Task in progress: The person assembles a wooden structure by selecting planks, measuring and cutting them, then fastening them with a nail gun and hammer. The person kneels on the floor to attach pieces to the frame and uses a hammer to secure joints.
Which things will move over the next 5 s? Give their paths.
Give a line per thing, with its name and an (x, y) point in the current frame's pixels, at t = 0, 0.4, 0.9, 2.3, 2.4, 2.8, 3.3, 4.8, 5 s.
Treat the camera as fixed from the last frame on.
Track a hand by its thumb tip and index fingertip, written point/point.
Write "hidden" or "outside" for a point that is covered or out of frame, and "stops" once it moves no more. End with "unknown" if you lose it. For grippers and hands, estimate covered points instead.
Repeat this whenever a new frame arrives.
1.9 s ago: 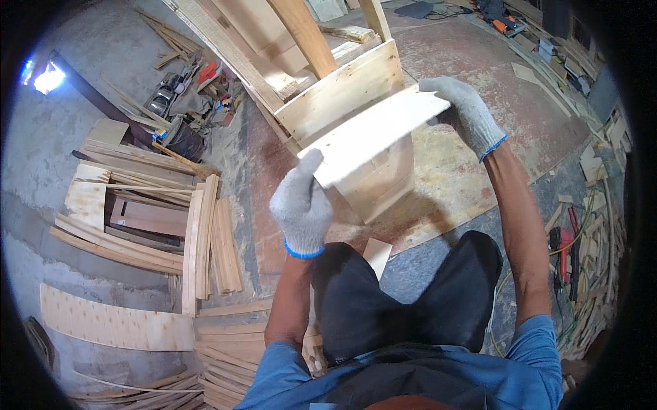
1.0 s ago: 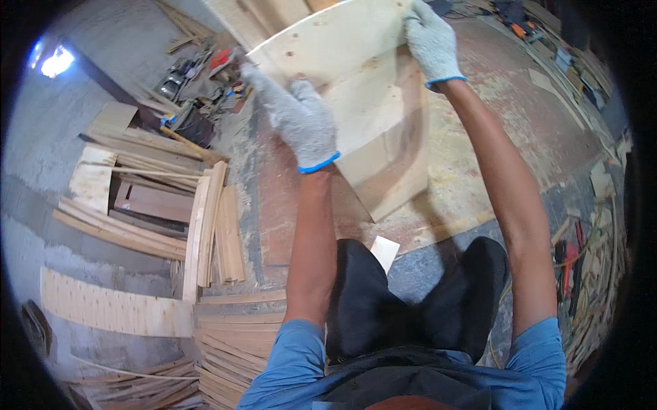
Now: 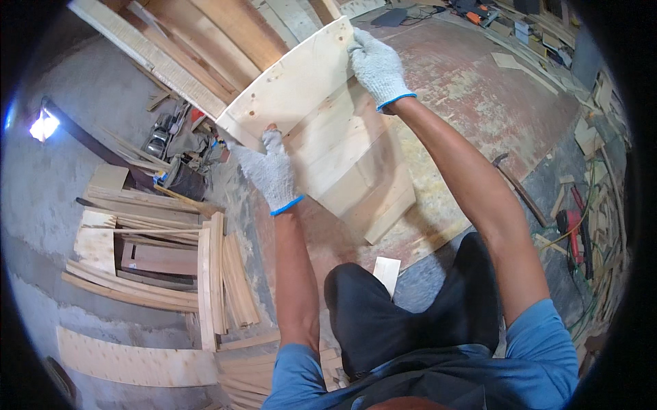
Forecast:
wide plywood panel with small knots: (293, 84) (283, 94) (300, 75) (328, 59) (329, 59) (324, 62) (323, 58) (286, 73) (290, 74)
grey pneumatic nail gun with red trim: hidden hidden (495, 298) (410, 96) (410, 93) (407, 96) (410, 79) (352, 110) (369, 126)
left hand: (271, 126)/(227, 132) (252, 128)/(229, 126) (248, 121)/(220, 128) (261, 138)/(226, 133) (260, 138)/(227, 134) (260, 138)/(226, 138) (261, 139)/(227, 136) (270, 133)/(231, 140) (272, 130)/(231, 138)
right hand: (353, 44)/(353, 31) (431, 108)/(431, 92) (487, 312)/(495, 304) (403, 122)/(394, 122) (403, 120)/(395, 129) (397, 122)/(390, 114) (399, 110)/(392, 117) (350, 163)/(353, 143) (365, 171)/(367, 154)

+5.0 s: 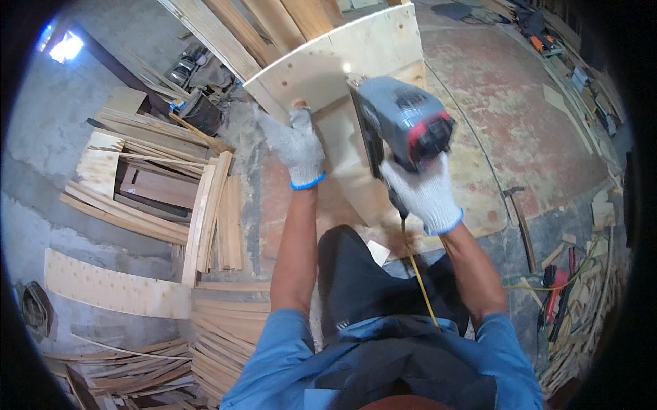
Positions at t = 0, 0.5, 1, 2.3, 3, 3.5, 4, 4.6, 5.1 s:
pale plywood plank with one large knot: (378, 252) (378, 252) (378, 252) (378, 252) (341, 290) (344, 295) (317, 243) (392, 212) (392, 169)
grey pneumatic nail gun with red trim: (400, 125) (404, 132) (279, 186) (281, 192) (504, 242) (493, 281) (479, 316) hidden hidden
left hand: (300, 99)/(254, 96) (301, 100)/(259, 95) (319, 126)/(299, 110) (342, 156)/(312, 139) (336, 244)/(331, 241) (353, 278)/(351, 283) (300, 265)/(299, 263) (329, 238)/(330, 231) (335, 203)/(326, 182)
right hand: (382, 169)/(390, 153) (389, 171)/(393, 160) (374, 183)/(358, 132) (371, 181)/(354, 147) (504, 257)/(508, 255) (483, 313)/(492, 311) (482, 291)/(485, 296) (453, 177)/(434, 175) (465, 185)/(469, 151)

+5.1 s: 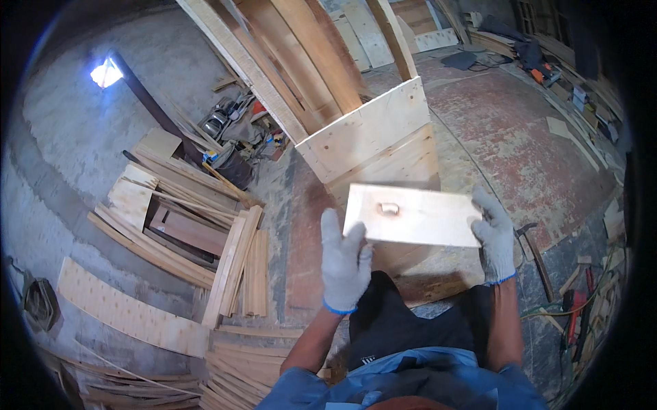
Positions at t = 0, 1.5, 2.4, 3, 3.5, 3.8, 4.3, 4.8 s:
pale plywood plank with one large knot: (413, 215) (347, 86) (366, 77) (382, 127) (362, 77) (361, 82) (337, 88) (334, 86)
left hand: (366, 247)/(359, 228) (302, 115)/(257, 104) (298, 116)/(253, 104) (308, 176)/(296, 155) (304, 125)/(279, 98) (306, 125)/(262, 118) (309, 128)/(264, 116) (319, 124)/(268, 115)
right hand: (474, 225)/(476, 196) (405, 56)/(409, 31) (487, 210)/(481, 215) (449, 87)/(433, 81) (412, 50)/(408, 34) (411, 61)/(407, 44) (412, 61)/(411, 42) (413, 60)/(413, 39)

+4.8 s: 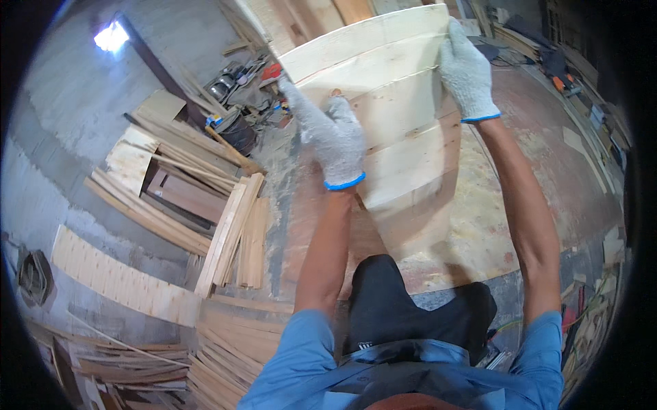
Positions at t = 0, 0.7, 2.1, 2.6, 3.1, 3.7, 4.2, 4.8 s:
pale plywood plank with one large knot: (368, 53) (366, 53) (367, 57) (368, 55) (369, 58) (367, 55) (380, 39) (380, 39)
grey pneumatic nail gun with red trim: (495, 355) hidden (518, 295) (473, 145) (421, 116) (480, 122) (551, 129) (549, 105)
left hand: (338, 95)/(281, 81) (332, 98)/(273, 82) (336, 97)/(270, 83) (346, 92)/(283, 81) (344, 93)/(284, 83) (339, 94)/(283, 82) outside outside
right hand: (444, 42)/(447, 21) (501, 168)/(508, 149) (507, 314)/(512, 306) (459, 177)/(466, 161) (434, 141)/(438, 138) (445, 135)/(448, 138) (487, 144)/(485, 155) (478, 112)/(473, 111)

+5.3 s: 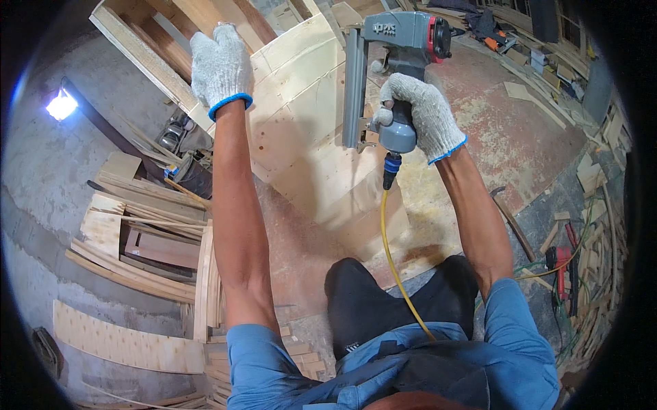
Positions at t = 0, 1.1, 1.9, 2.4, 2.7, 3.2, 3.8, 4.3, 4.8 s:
grey pneumatic nail gun with red trim: (398, 49) (389, 45) (296, 119) (265, 114) (270, 107) (283, 124) (315, 163) (490, 247) (507, 330)
left hand: (223, 24)/(209, 40) (220, 21)/(217, 37) (309, 187)/(287, 184) (310, 188)/(289, 183) (317, 187)/(294, 184) (316, 186)/(292, 183) (311, 188)/(289, 182) (203, 124)/(197, 114) (200, 125)/(197, 118)
right hand: (390, 78)/(391, 95) (377, 74)/(369, 79) (315, 174)/(303, 157) (281, 167)/(283, 156) (282, 158)/(284, 150) (302, 173)/(302, 162) (333, 196)/(323, 174) (490, 260)/(498, 257) (496, 337)/(498, 340)

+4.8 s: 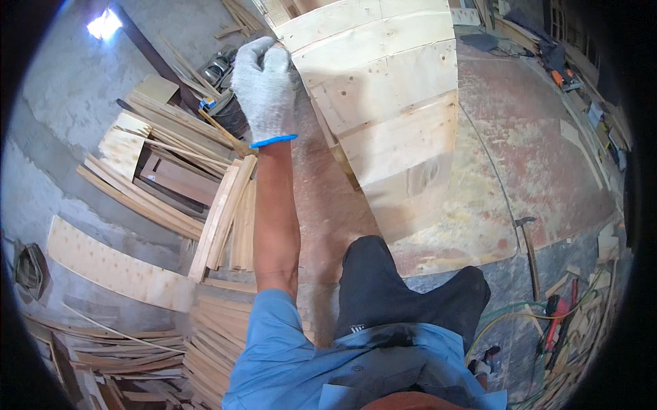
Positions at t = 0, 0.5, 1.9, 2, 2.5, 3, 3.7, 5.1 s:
claw hammer with wooden handle: (531, 255) (531, 255) (531, 255) (531, 255) (531, 255) (521, 252) (523, 191) (515, 198)
left hand: (276, 49)/(273, 41) (273, 40)/(272, 44) (263, 26)/(246, 26) (271, 26)/(254, 23) (285, 31)/(266, 5) outside outside outside
right hand: (475, 362)/(476, 365) (473, 353)/(474, 359) (467, 360)/(468, 367) (472, 361)/(472, 366) (527, 294)/(534, 292) (508, 282)/(512, 284) (480, 194)/(475, 207) (464, 190)/(462, 197)

